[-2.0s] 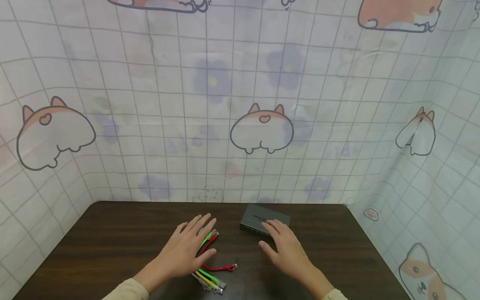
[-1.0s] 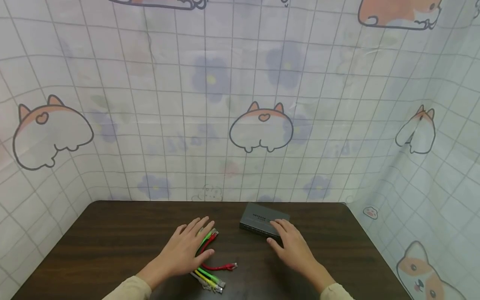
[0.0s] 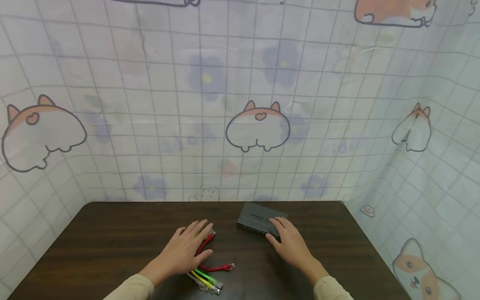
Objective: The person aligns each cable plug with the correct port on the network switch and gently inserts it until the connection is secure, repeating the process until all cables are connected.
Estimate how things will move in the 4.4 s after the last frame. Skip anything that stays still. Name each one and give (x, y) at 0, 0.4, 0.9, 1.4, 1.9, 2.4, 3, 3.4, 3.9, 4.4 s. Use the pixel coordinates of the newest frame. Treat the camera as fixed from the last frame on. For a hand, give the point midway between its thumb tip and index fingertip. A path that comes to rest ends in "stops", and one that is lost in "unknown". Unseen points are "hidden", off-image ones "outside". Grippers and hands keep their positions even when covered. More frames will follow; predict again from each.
right hand: (267, 224) (268, 222) (270, 220) (269, 216) (266, 214) (265, 212) (267, 217) stops

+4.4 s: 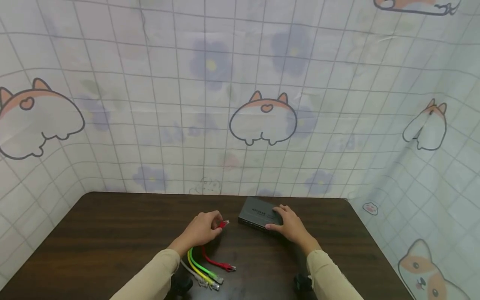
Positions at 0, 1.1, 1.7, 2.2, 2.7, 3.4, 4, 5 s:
red Ethernet cable: (206, 256) (219, 253) (223, 254) (224, 255) (226, 255) (230, 259) stops
left hand: (222, 223) (226, 217) (230, 219) (229, 222) (232, 223) (237, 227) (240, 227) (242, 226)

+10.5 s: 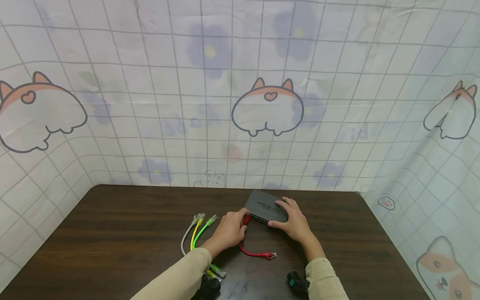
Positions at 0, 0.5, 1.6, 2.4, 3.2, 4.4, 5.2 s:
red Ethernet cable: (243, 250) (244, 249) (243, 247) (247, 249) (253, 243) (258, 243) (257, 233)
left hand: (248, 217) (248, 217) (248, 215) (254, 222) (264, 241) (263, 241) (260, 231)

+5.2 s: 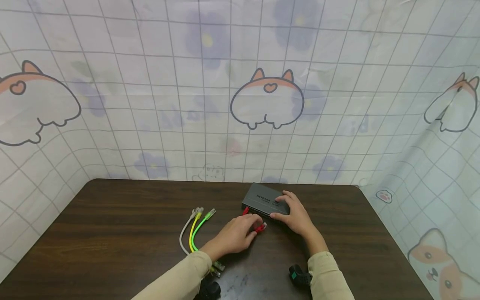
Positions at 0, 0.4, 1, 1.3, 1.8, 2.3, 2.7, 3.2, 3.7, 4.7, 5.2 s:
red Ethernet cable: (257, 227) (253, 222) (247, 217) (244, 214) (243, 213) (245, 215) (249, 220) (249, 218) (246, 218) (249, 220) (251, 218)
left hand: (259, 226) (255, 220) (251, 212) (248, 211) (244, 209) (245, 212) (250, 218) (249, 215) (246, 216) (249, 217) (252, 215)

